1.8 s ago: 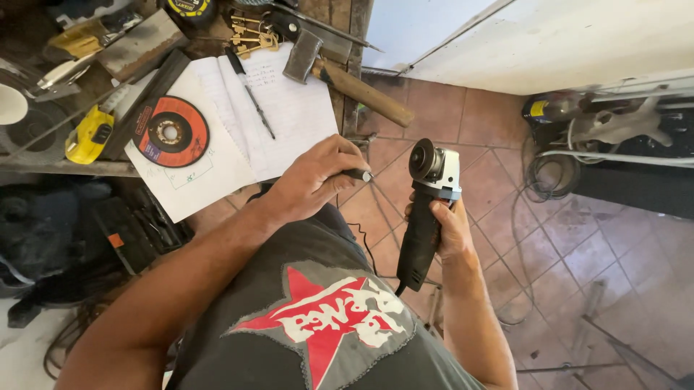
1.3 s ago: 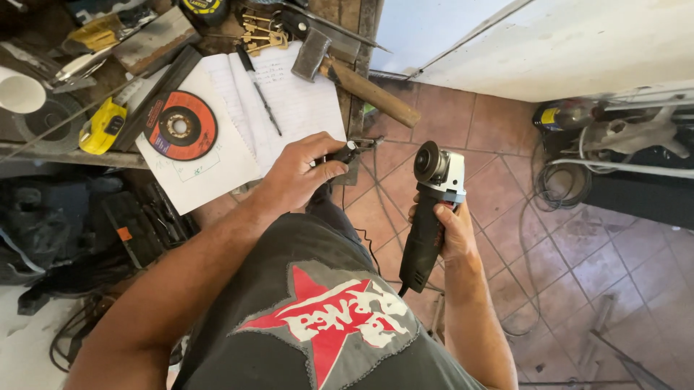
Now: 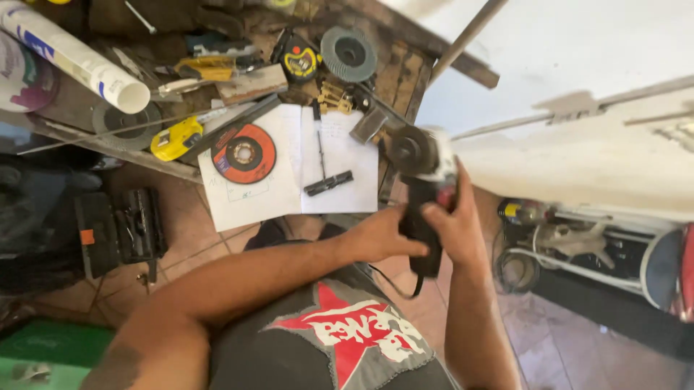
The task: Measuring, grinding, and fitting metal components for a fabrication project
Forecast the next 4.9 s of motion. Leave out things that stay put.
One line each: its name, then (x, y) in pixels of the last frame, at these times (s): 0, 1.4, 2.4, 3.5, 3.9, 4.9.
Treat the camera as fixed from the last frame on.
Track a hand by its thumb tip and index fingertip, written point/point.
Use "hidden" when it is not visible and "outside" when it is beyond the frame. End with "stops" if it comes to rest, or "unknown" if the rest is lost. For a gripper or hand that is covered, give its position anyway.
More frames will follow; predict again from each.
angle grinder: (425, 197) (417, 66) (422, 76) stops
dark metal hinge: (329, 183) (335, 185) (166, 149) (348, 182) (341, 179) (334, 178)
yellow-handled pliers: (201, 68) (201, 68) (205, 60) (377, 209) (375, 206) (367, 212)
left hand: (433, 252)/(423, 224) (324, 193)/(318, 181) (159, 170)/(173, 163) (337, 196)/(323, 188) (334, 192)/(324, 193) (333, 194)/(326, 174)
right hand: (425, 206)/(457, 159) (426, 119)/(443, 80) (223, 98)/(232, 65) (369, 226)/(378, 202) (370, 228)/(373, 191) (363, 232)/(367, 184)

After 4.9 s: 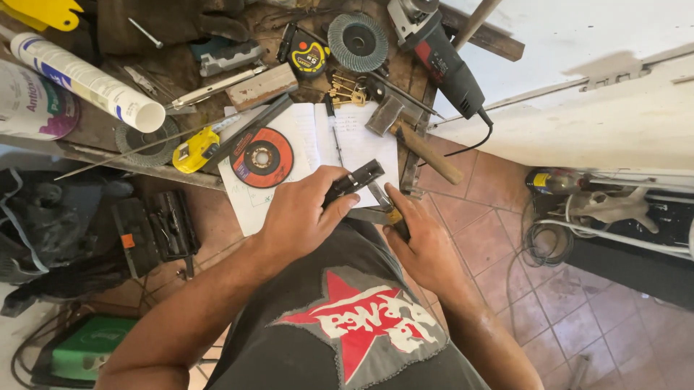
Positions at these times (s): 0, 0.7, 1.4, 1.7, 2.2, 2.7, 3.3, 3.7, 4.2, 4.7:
dark metal hinge: (354, 182) (361, 181) (355, 179) (355, 182) (356, 186) (353, 187) (347, 186) (345, 186) (333, 212) (328, 195)
yellow-handled pliers: (389, 210) (394, 208) (397, 204) (397, 207) (400, 208) (397, 208) (396, 207) (395, 207) (372, 215) (378, 214)
left hand: (353, 198)/(344, 177) (334, 199)/(342, 192) (324, 207)/(328, 215) (326, 202)/(329, 214) (326, 192)/(326, 215) (324, 192)/(324, 214) (320, 194)/(320, 221) (317, 193)/(318, 221) (322, 202)/(331, 232) (326, 207)/(328, 217)
right hand: (387, 231)/(387, 182) (388, 231)/(391, 193) (392, 227)/(393, 191) (389, 229)/(392, 192) (395, 224)/(394, 189) (392, 226)/(390, 191) (386, 226)/(383, 193) (385, 227)/(381, 194) (371, 241)/(359, 231) (378, 227)/(366, 194)

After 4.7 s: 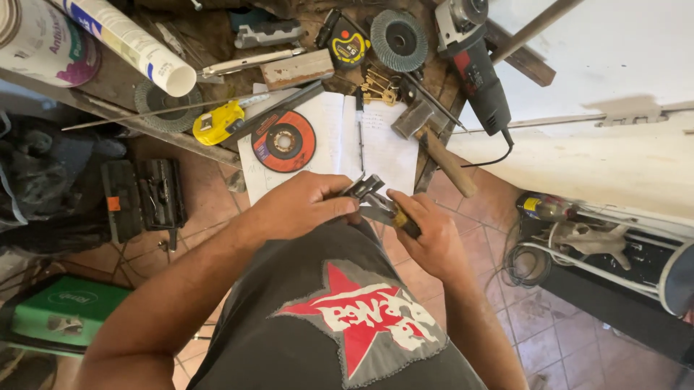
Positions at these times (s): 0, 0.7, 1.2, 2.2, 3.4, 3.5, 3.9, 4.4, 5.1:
dark metal hinge: (362, 190) (292, 173) (257, 180) (330, 152) (243, 173) (226, 167) (113, 59) (192, 141) (200, 121)
yellow-handled pliers: (395, 216) (395, 154) (376, 135) (380, 145) stops
wooden-handled hammer: (432, 145) (432, 145) (432, 145) (429, 142) (399, 119) (424, 133) stops
silver locking pliers: (252, 62) (252, 62) (252, 62) (252, 62) (252, 62) (252, 62) (252, 62) (244, 39) (235, 10)
rectangular metal block: (297, 68) (297, 68) (297, 68) (297, 68) (297, 68) (297, 68) (292, 58) (285, 45) (249, 64)
white caulk tube: (127, 38) (127, 38) (127, 38) (127, 38) (127, 38) (127, 38) outside outside outside
left hand: (360, 202)/(358, 211) (297, 177)/(296, 174) (263, 188)/(265, 187) (339, 162)/(335, 162) (256, 174)/(249, 167) (242, 170)/(236, 159) (126, 65)/(121, 47) (183, 155)/(186, 152) (205, 134)/(208, 112)
right hand: (397, 228)/(391, 194) (395, 177)/(402, 144) (350, 172)/(347, 158) (427, 154)/(440, 140) (372, 131)/(378, 108) (312, 135)/(311, 111) (260, 85)/(247, 57) (285, 66)/(267, 19) (312, 100)/(324, 75)

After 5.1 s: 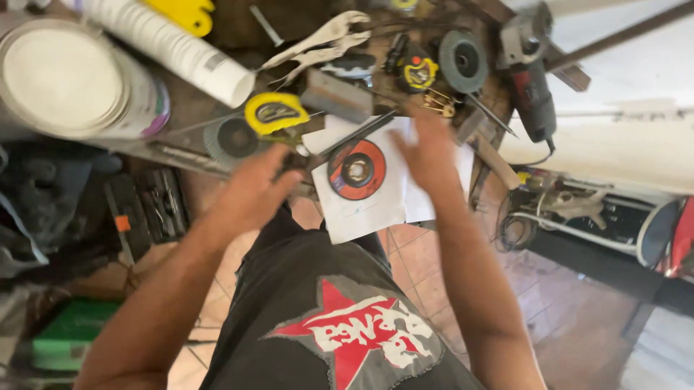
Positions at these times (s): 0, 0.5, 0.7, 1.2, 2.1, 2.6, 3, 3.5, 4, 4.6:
dark metal hinge: (291, 164) (325, 159) (345, 177) (326, 154) (258, 160) (309, 214) (308, 224) (374, 229) (452, 310) (388, 363)
orange grinding disc: (357, 170) (352, 177) (351, 177) (351, 174) (402, 161) stops
thin welding rod: (195, 127) (195, 127) (195, 127) (195, 127) (195, 127) (195, 127) (195, 127) (271, 220) (330, 293) hidden
left hand: (299, 178)/(295, 153) (329, 172)/(318, 159) (342, 185)/(332, 176) (332, 166)/(327, 151) (276, 170)/(253, 145) (312, 224)/(310, 210) (300, 251)/(302, 225) (264, 216)/(265, 194) (327, 341)/(334, 329) outside
right hand: (393, 131)/(407, 108) (365, 161)/(369, 140) (364, 178)/(367, 163) (342, 219)/(371, 163) (348, 251)/(345, 208) (331, 234)/(332, 211) (312, 233)/(316, 226) (365, 243)/(363, 235) (443, 321)/(440, 309) (382, 374)/(383, 367)

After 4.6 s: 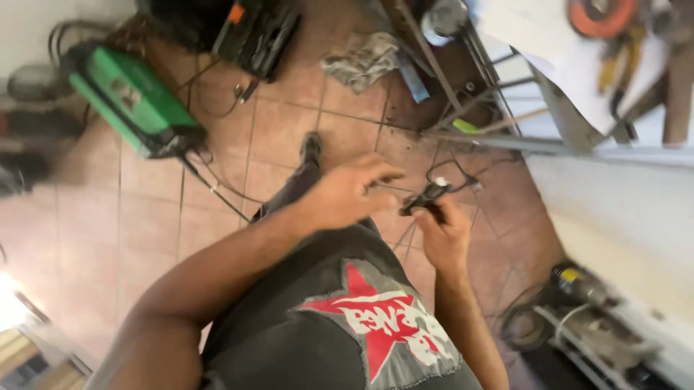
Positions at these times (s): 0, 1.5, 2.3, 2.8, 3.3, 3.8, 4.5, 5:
dark metal hinge: (425, 198) outside outside outside (620, 26) (614, 61) (662, 87) (638, 56)
wooden-handled hammer: (678, 76) (678, 76) (678, 76) (678, 76) (678, 76) (678, 76) (578, 90) (562, 111)
left hand: (399, 201)/(405, 173) outside outside outside outside outside outside outside
right hand: (409, 207)/(416, 200) outside outside outside (593, 14)/(608, 16) (605, 45)/(617, 52) (650, 88)/(668, 92) (625, 46)/(638, 57)

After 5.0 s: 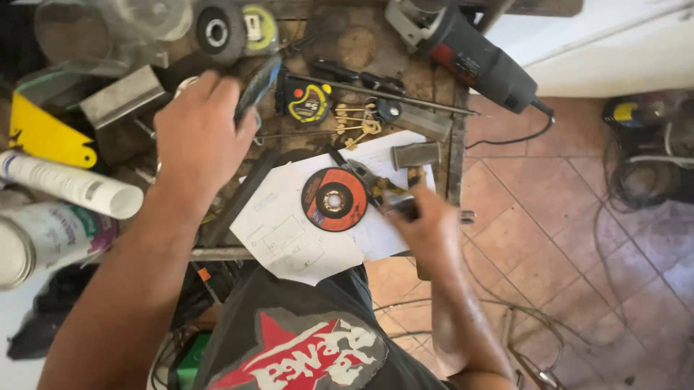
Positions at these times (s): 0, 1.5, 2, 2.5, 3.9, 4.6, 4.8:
dark metal hinge: (399, 204) outside outside outside outside outside outside
left hand: (250, 109)/(230, 107) outside outside outside outside outside outside
right hand: (383, 212)/(400, 204) outside outside outside outside outside outside

